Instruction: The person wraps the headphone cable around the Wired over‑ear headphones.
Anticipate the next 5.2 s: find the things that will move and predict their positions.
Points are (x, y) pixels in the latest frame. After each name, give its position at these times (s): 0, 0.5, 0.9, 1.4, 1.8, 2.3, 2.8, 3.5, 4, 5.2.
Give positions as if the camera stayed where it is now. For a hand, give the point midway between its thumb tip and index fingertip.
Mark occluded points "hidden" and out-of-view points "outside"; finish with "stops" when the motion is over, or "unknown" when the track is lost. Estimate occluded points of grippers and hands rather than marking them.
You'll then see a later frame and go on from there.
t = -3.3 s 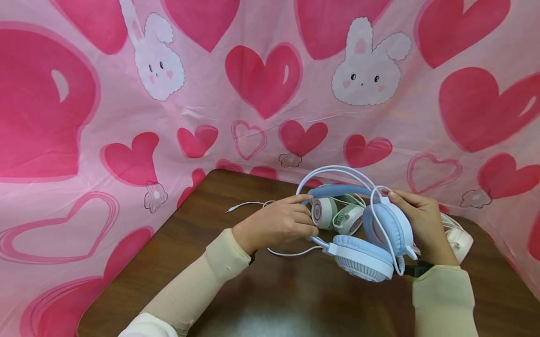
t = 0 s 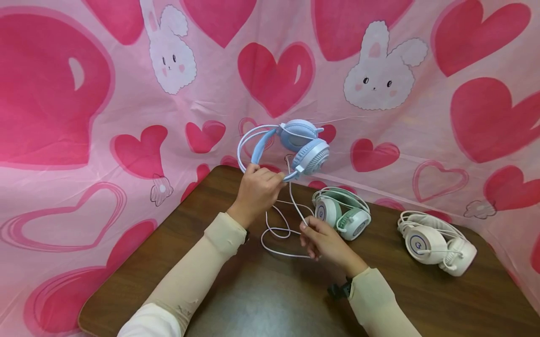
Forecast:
light blue wired over-ear headphones: (294, 150) (292, 156) (295, 158) (307, 168) (324, 184) (333, 197) (345, 214) (365, 236) (378, 242) (363, 187)
left hand: (284, 178) (281, 181) (282, 182) (288, 188) (296, 200) (301, 209) (309, 221) (322, 240) (328, 243) (321, 211)
right hand: (301, 232) (304, 232) (313, 232) (349, 225) (372, 218) (404, 211) (417, 195) (414, 198) (402, 198) unknown

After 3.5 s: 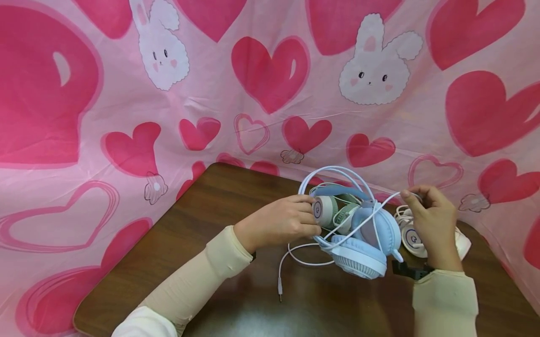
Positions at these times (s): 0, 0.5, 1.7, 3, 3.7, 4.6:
light blue wired over-ear headphones: (361, 232) (374, 238) (359, 182) (299, 145) (279, 138) (275, 142)
left hand: (318, 236) (324, 239) (317, 208) (292, 177) (276, 166) (272, 168)
right hand: (410, 193) (398, 193) unknown

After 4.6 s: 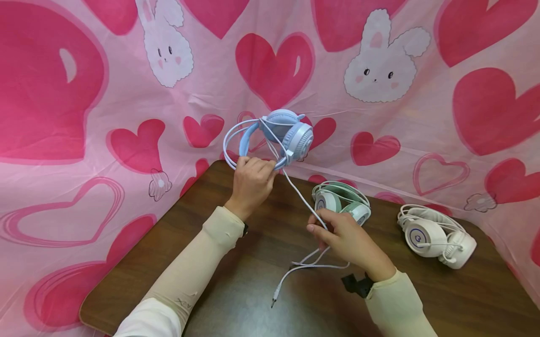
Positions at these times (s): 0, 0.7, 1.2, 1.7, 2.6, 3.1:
light blue wired over-ear headphones: (279, 139) (291, 148) (299, 154) (315, 168) (343, 205) (356, 216)
left hand: (276, 166) (283, 173) (287, 176) (293, 186) (314, 212) (319, 222)
right hand: (309, 232) (343, 217) (366, 219) (395, 213) (427, 166) (426, 164)

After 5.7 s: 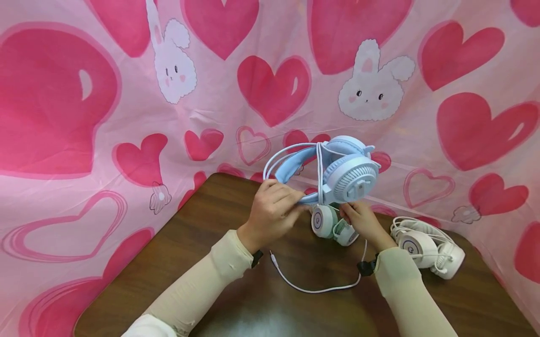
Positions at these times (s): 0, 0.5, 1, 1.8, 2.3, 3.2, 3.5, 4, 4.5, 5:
light blue wired over-ear headphones: (333, 172) (316, 162) (310, 160) (296, 156) (287, 153) (290, 162) (293, 167) (315, 184) (328, 202) (337, 211)
left hand: (309, 203) (303, 195) (300, 191) (289, 183) (281, 180) (281, 185) (285, 188) (300, 204) (309, 217) (314, 225)
right hand: (343, 209) (321, 214) (311, 221) (299, 234) (299, 242) (314, 248) (329, 242) (352, 214) (368, 186) (376, 173)

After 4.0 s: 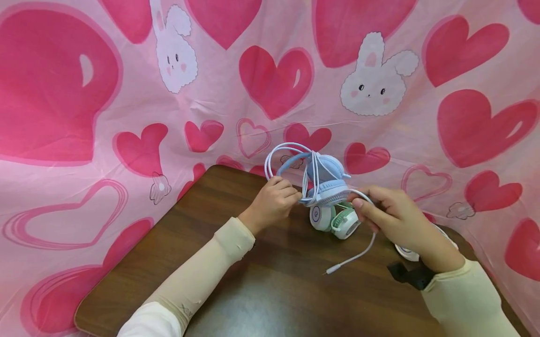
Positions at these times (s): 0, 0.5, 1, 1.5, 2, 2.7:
light blue wired over-ear headphones: (317, 178) (329, 196) (337, 206) (345, 215) (348, 219) hidden
left hand: (300, 198) (309, 211) (314, 219) (316, 225) (313, 230) unknown
right hand: (354, 209) (370, 181) (377, 168) (377, 166) (375, 174) unknown

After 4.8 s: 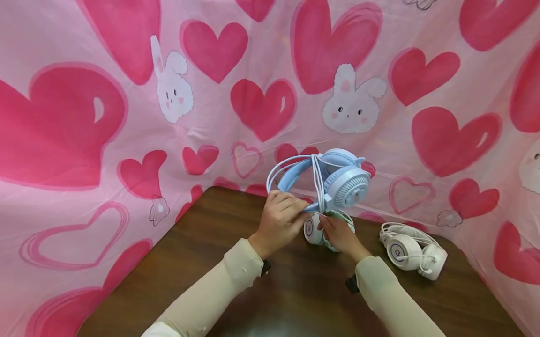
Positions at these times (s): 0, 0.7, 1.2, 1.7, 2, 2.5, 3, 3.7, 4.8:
light blue wired over-ear headphones: (330, 182) (318, 173) (314, 175) (307, 182) (306, 189) (306, 201) (311, 223) (313, 242) (316, 249)
left hand: (312, 211) (307, 198) (303, 198) (299, 204) (296, 210) (291, 220) (293, 242) (292, 256) (287, 255)
right hand: (321, 225) (305, 241) (303, 250) (306, 252) (305, 251) (309, 251) (309, 243) stops

